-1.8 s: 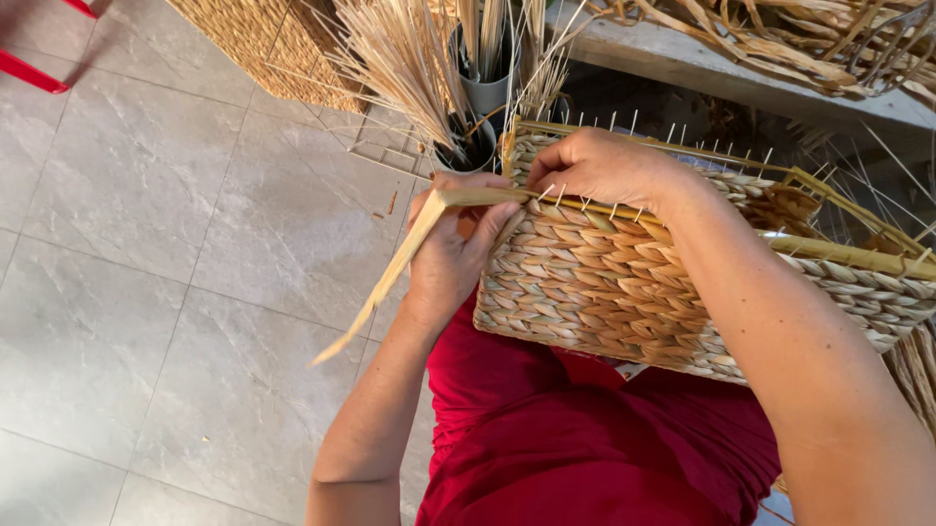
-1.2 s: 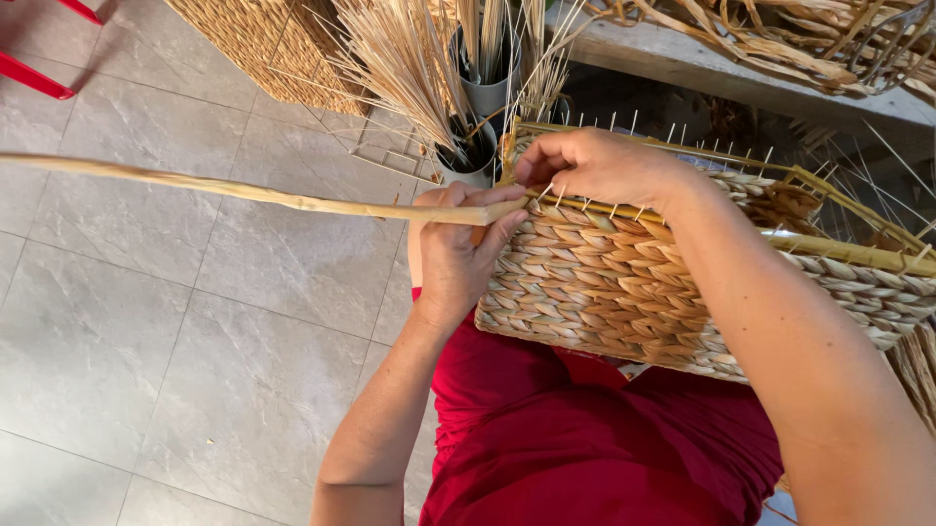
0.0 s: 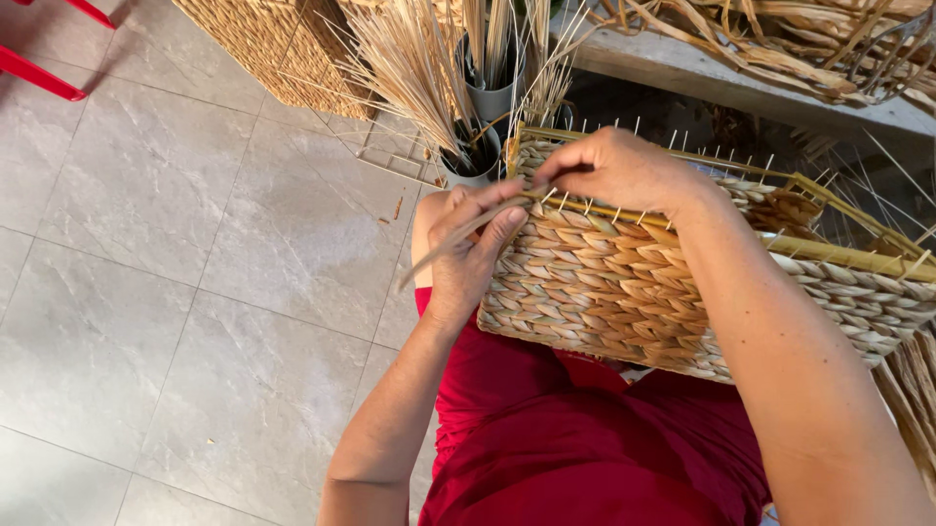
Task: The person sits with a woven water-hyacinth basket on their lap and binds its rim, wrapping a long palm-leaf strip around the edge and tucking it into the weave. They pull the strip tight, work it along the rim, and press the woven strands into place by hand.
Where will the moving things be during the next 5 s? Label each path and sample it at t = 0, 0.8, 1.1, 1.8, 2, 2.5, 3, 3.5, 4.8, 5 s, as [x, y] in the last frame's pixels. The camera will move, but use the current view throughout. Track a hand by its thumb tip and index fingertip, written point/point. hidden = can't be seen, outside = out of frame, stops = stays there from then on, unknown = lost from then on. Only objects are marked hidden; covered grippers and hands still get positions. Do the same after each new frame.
woven water-hyacinth basket: [661, 273] [661, 274] [656, 276] [656, 273] [654, 274] [656, 274] [663, 274] [687, 272] stops
long palm-leaf strip: [461, 234] [530, 181] [522, 193] [354, 223] [320, 235] [304, 288] [344, 184] [373, 230] [487, 206] [481, 201]
left hand: [517, 216]/[512, 192] [486, 208]/[497, 199] [482, 210]/[493, 203] [189, 234]/[200, 242] [75, 276]/[96, 256] [449, 204]/[458, 188] [473, 201]/[480, 183] [467, 213]/[479, 207] [495, 211]/[491, 203] [497, 209]/[493, 200]
right hand: [562, 190]/[538, 184] [562, 177]/[542, 172] [551, 189]/[529, 185] [549, 193]/[536, 185] [541, 179]/[523, 166] [545, 186]/[526, 168] [548, 159]/[536, 152] [534, 194]/[540, 177] [518, 199]/[514, 185] [492, 217]/[503, 200]

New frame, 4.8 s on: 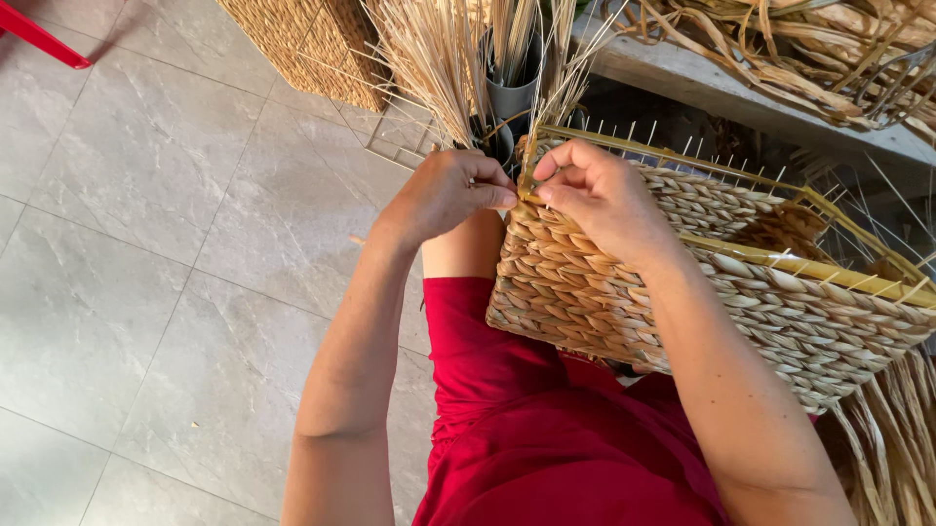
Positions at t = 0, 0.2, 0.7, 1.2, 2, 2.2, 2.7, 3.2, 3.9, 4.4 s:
woven water-hyacinth basket: [702, 275] [699, 278] [785, 321] [731, 441] [762, 359] [789, 366] [805, 368] [817, 370] [817, 370] [849, 382]
long palm-leaf strip: [505, 197] [499, 192] [545, 215] outside [716, 512] outside outside outside [753, 520] [665, 457]
left hand: [513, 202]/[508, 194] [514, 201]/[509, 193] [497, 117]/[508, 115] [513, 220]/[538, 194] [598, 325]/[583, 291] [603, 335]/[562, 304] [899, 517]/[924, 496] outside [821, 445]/[806, 433] [837, 509]/[913, 465]
right hand: [537, 192]/[534, 178] [509, 208]/[521, 192] [613, 211]/[633, 202] outside outside outside outside outside outside outside

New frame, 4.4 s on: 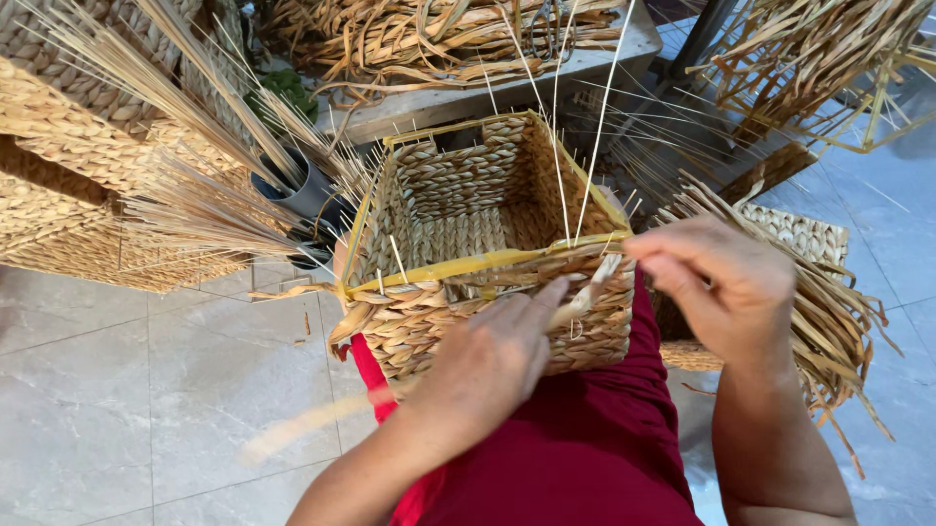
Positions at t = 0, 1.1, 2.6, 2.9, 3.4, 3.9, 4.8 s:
long palm-leaf strip: [402, 387] [423, 316] [528, 278] [535, 268] [506, 292] [547, 296] [551, 274]
left hand: [547, 342]/[556, 280] [575, 273]/[580, 247] [502, 301]/[488, 294] [540, 332]/[525, 296] [508, 318]/[514, 305] [531, 326]/[522, 307] [541, 272]/[534, 261]
right hand: [645, 252]/[641, 230] [600, 256]/[604, 246] [574, 253]/[579, 251] [581, 247]/[589, 232] [559, 281]/[558, 255] [558, 266]/[558, 255] [676, 78]/[674, 62]

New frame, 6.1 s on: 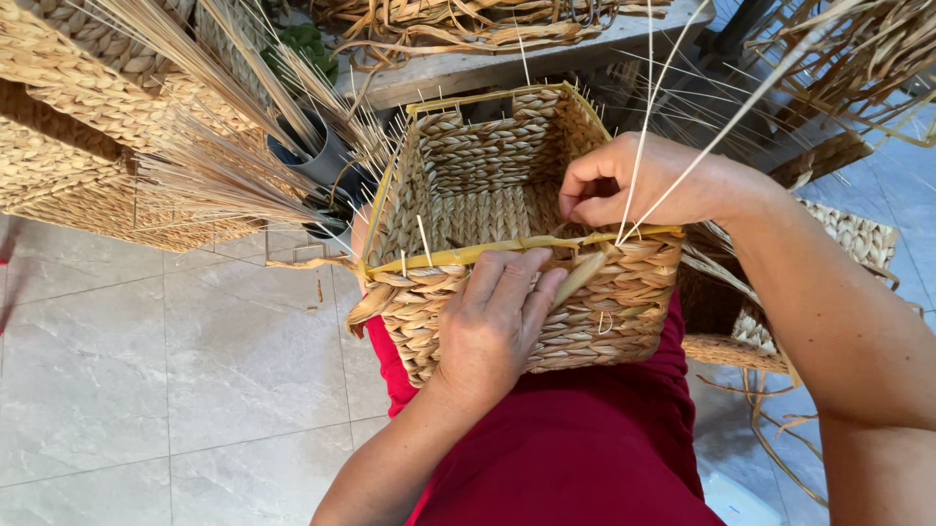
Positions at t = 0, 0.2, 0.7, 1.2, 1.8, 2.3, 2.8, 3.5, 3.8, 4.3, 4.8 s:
long palm-leaf strip: [578, 278] [580, 279] [549, 299] [497, 364] [573, 274] [554, 257] [369, 380] [342, 372] [344, 372] [428, 349] [480, 303]
left hand: [557, 274]/[542, 255] [562, 273]/[541, 249] [522, 278]/[517, 260] [490, 274]/[492, 272] [589, 343]/[579, 299] [524, 310]/[554, 256] [565, 311]/[565, 248] [584, 295]/[566, 241] [574, 288]/[566, 245] [582, 295]/[579, 238] [580, 290]/[578, 233]
right hand: [579, 216]/[572, 214] [574, 229]/[565, 228] [727, 181]/[713, 139] [596, 244]/[638, 179] [615, 261]/[624, 255] [634, 252]/[645, 254] [633, 264]/[647, 261] [605, 201]/[558, 203] [609, 248]/[550, 230] [613, 208]/[618, 176] [629, 157]/[622, 140]

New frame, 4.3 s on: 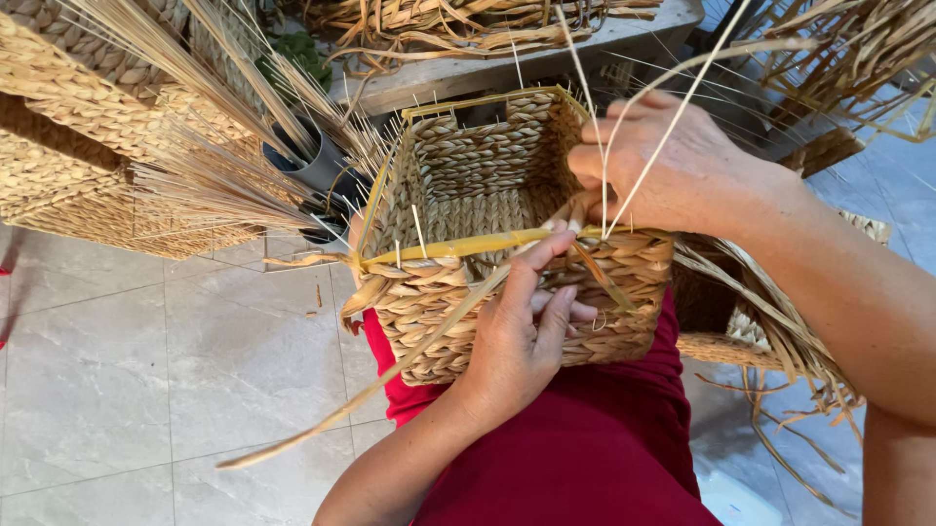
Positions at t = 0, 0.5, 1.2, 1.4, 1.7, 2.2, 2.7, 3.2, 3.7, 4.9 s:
long palm-leaf strip: [417, 351] [469, 305] [664, 104] [666, 101] [628, 95] [636, 95] [598, 94] [575, 96] [559, 102] [701, 395]
left hand: [568, 294]/[563, 238] [566, 290]/[562, 233] [558, 281]/[569, 239] [562, 275]/[577, 236] [564, 276]/[581, 237] [571, 280]/[586, 240] [570, 282]/[588, 246] [567, 284]/[589, 252] [564, 276]/[576, 241] [543, 275]/[549, 250]
right hand: [599, 208]/[602, 177] [612, 158]/[604, 141] outside/[755, 5] outside/[711, 20] [652, 72]/[637, 91] [664, 28]/[654, 43] [614, 140]/[598, 128] [582, 173]/[571, 161] [579, 213]/[565, 193] outside/[781, 486]

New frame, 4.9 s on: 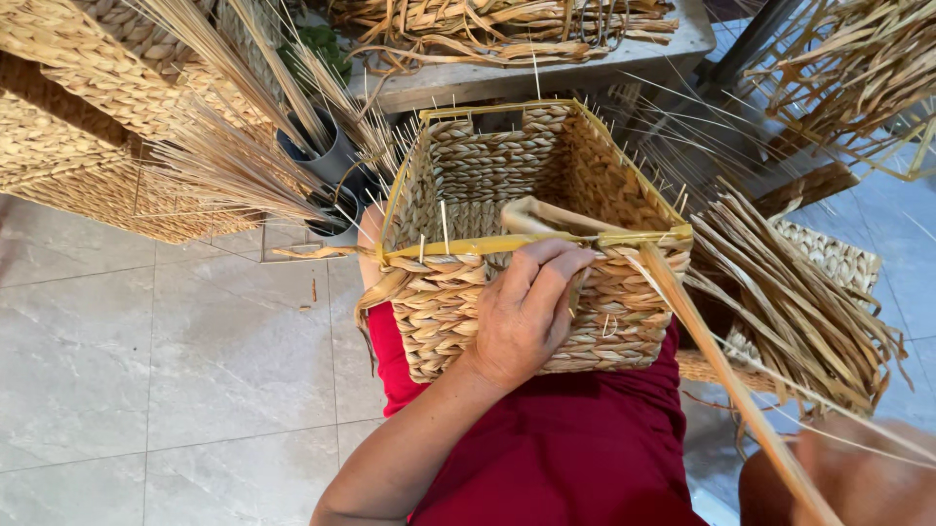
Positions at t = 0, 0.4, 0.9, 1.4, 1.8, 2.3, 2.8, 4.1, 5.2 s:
long palm-leaf strip: [739, 394] [810, 368] [800, 238] [768, 121] [595, 81] [827, 225] [802, 323] [727, 435] [693, 410]
left hand: [572, 276]/[585, 250] [565, 282]/[585, 253] [567, 275]/[584, 250] [576, 268]/[582, 246] [592, 273]/[601, 241] [583, 263]/[579, 240] [589, 275]/[598, 231] [598, 268]/[610, 249] [604, 253]/[606, 235]
right hand: [855, 525]/[819, 483] outside/[805, 491] [710, 247]/[701, 229] [705, 139]/[674, 147] [565, 150]/[545, 156] [674, 247]/[641, 233] [737, 315]/[701, 291] [644, 315]/[653, 299] [650, 267]/[659, 246]

